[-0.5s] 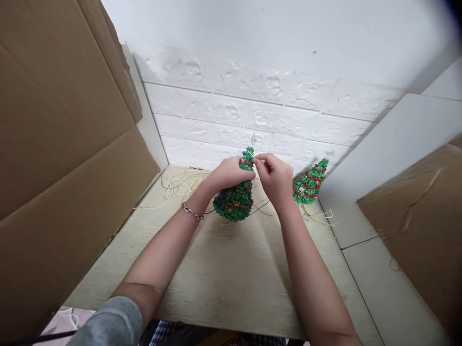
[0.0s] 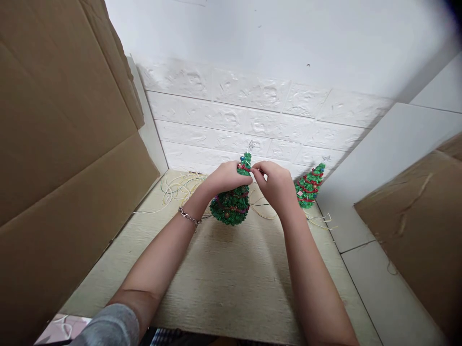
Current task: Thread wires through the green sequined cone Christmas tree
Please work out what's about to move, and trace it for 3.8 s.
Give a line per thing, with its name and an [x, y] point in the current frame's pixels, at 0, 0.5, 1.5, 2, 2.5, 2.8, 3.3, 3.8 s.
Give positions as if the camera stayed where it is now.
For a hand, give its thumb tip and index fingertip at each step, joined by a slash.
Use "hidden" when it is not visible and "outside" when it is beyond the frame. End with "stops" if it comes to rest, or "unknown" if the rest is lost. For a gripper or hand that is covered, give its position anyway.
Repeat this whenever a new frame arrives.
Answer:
green sequined cone Christmas tree: [234, 195] [234, 196] [234, 199] [234, 200] [238, 196] [244, 187] [239, 184] [238, 191]
thin green wire: [261, 205] [268, 222] [270, 214] [271, 218] [268, 219] [265, 210] [262, 202] [264, 208]
left hand: [250, 180]/[242, 180] [249, 184]/[246, 181] [250, 187]/[246, 184] [251, 188]/[246, 184] [253, 185]/[249, 180] [257, 179]/[254, 173] [254, 175]/[246, 168] [253, 179]/[245, 174]
right hand: [254, 171]/[250, 174] [259, 175]/[256, 179] [262, 172]/[254, 167] [265, 173]/[256, 164] [261, 173]/[259, 171] [258, 169]/[265, 167] [258, 173]/[261, 175] [270, 166]/[265, 161]

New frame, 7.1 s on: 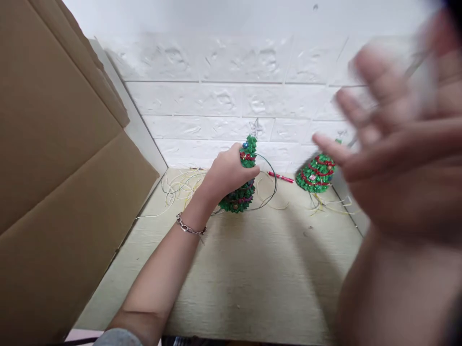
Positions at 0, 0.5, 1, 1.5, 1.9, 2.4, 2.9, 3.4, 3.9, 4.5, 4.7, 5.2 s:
green sequined cone Christmas tree: [241, 181] [236, 179] [236, 178] [237, 175] [236, 174] [242, 178] [240, 176] [235, 173] [247, 178] [238, 175] stops
thin green wire: [276, 185] [265, 177] [277, 183] [272, 201] [283, 182] [297, 206] [265, 157] [259, 153] [266, 158] [273, 147] [271, 149] [279, 166]
left hand: [256, 168]/[246, 162] [252, 159]/[240, 157] [249, 164]/[238, 159] [253, 162]/[240, 156] [251, 162]/[238, 155] [258, 166]/[246, 160] [256, 166]/[243, 158] [250, 161]/[237, 152] [262, 168]/[250, 161] [255, 166]/[242, 156] [254, 166]/[242, 156] [251, 165]/[240, 153]
right hand: [360, 116]/[319, 92] [265, 148]/[253, 156] [260, 157]/[259, 165] [252, 160]/[254, 149] [274, 152]/[272, 160] [263, 157]/[263, 157] [269, 159]/[267, 167] [261, 168]/[264, 163] [265, 158]/[268, 171] [285, 151]/[288, 166] [283, 157]/[289, 174] [286, 171]/[300, 183]

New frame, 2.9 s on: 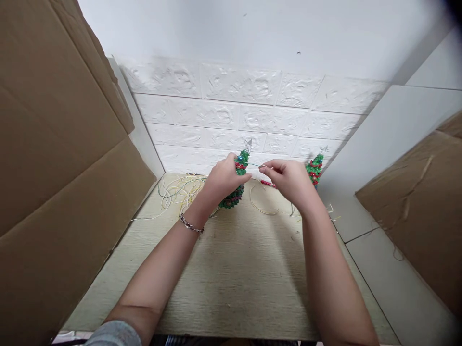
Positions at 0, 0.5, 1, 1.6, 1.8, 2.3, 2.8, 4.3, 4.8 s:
green sequined cone Christmas tree: [235, 183] [231, 180] [241, 185] [234, 182] [233, 182] [231, 180] [235, 186] [235, 189] [237, 192]
thin green wire: [257, 166] [253, 163] [258, 167] [264, 158] [262, 160] [268, 175] [269, 161] [254, 165] [233, 225]
left hand: [249, 174]/[238, 167] [244, 169]/[233, 161] [255, 176]/[244, 170] [249, 174]/[237, 165] [248, 174]/[237, 165] [245, 173]/[236, 162] [252, 175]/[241, 168] [253, 178]/[244, 172] [256, 182]/[251, 172]
right hand: [261, 169]/[259, 176] [253, 176]/[256, 172] [257, 167]/[259, 179] [273, 162]/[277, 176] [272, 167]/[277, 182] [274, 179]/[286, 190] [270, 162]/[265, 166] [258, 164]/[256, 167] [258, 160]/[253, 158]

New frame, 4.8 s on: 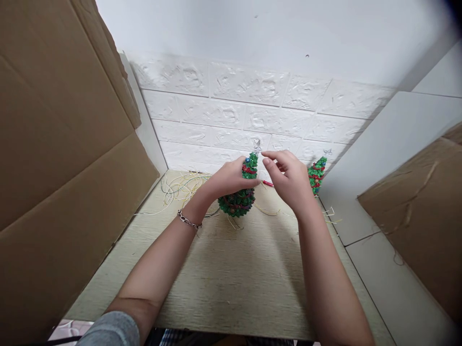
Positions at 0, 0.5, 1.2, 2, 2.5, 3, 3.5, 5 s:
green sequined cone Christmas tree: [240, 190] [258, 211] [268, 187] [203, 150] [199, 149] [199, 150] [200, 152] [212, 162]
thin green wire: [235, 223] [241, 257] [255, 231] [204, 215] [209, 204] [236, 168] [277, 206] [298, 262]
left hand: [260, 181]/[254, 171] [276, 207]/[275, 194] [291, 185]/[274, 174] [221, 139]/[204, 135] [216, 140]/[201, 135] [217, 140]/[200, 136] [217, 144]/[202, 140] [229, 155]/[215, 149]
right hand: [263, 159]/[258, 157] [271, 171]/[261, 177] [279, 149]/[273, 152] [219, 205]/[220, 206] [226, 194]/[225, 197] [257, 150]/[257, 152] [286, 199]/[280, 197] [272, 212]/[271, 215]

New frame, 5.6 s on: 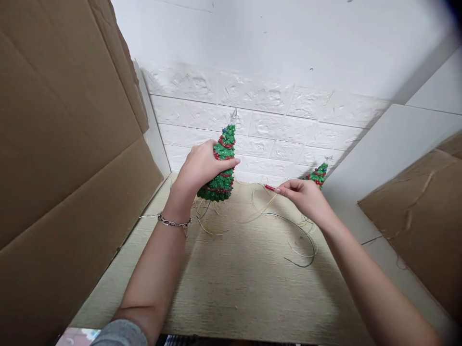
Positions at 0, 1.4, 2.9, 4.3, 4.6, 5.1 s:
green sequined cone Christmas tree: [220, 168] [239, 175] [233, 177] [248, 208] [242, 214] [242, 215]
thin green wire: [313, 245] [291, 173] [277, 165] [305, 168] [307, 173] [306, 178]
thin yellow wire: [264, 210] [274, 201] [275, 163] [294, 167] [297, 172] [296, 176]
left hand: [238, 162]/[223, 156] [255, 168]/[248, 161] [249, 169]/[235, 163] [242, 201]/[262, 192] [232, 207]/[256, 188] [234, 211]/[260, 189]
right hand: [273, 188]/[278, 196] [288, 176]/[288, 179] [273, 180]/[272, 180] [269, 170]/[278, 169] [265, 175]/[274, 175] [262, 176]/[271, 177]

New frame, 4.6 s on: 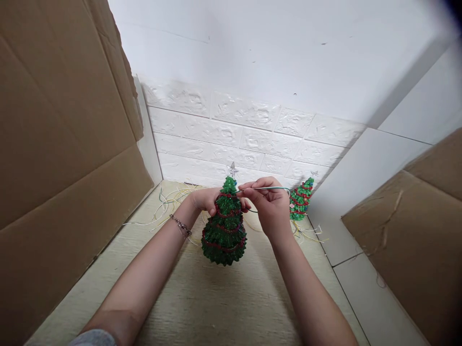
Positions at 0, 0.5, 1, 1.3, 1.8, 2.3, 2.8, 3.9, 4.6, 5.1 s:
green sequined cone Christmas tree: [226, 226] [226, 226] [226, 224] [227, 224] [227, 223] [230, 221] [237, 213] [240, 216] [239, 219] [237, 227]
thin green wire: [283, 188] [282, 194] [280, 204] [280, 204] [276, 204] [281, 193] [285, 189] [292, 187] [288, 196] [279, 200]
thin yellow wire: [274, 187] [273, 191] [271, 200] [271, 201] [268, 202] [273, 189] [277, 185] [284, 183] [280, 192] [273, 197]
left hand: [215, 218]/[243, 200] [216, 222]/[246, 201] [216, 219]/[248, 206] [217, 219]/[248, 205] [218, 218]/[247, 205] [227, 216]/[249, 205] [244, 211]/[245, 203] [245, 214]/[250, 204] [242, 216]/[246, 206] [240, 222]/[252, 209]
right hand: [245, 188]/[256, 189] [243, 189]/[253, 190] [241, 194]/[248, 195] [240, 195]/[247, 195] [238, 196]/[244, 197] [247, 184]/[245, 191] [251, 181]/[251, 186] [259, 178]/[257, 184] [258, 183]/[253, 193] [251, 185]/[237, 184]

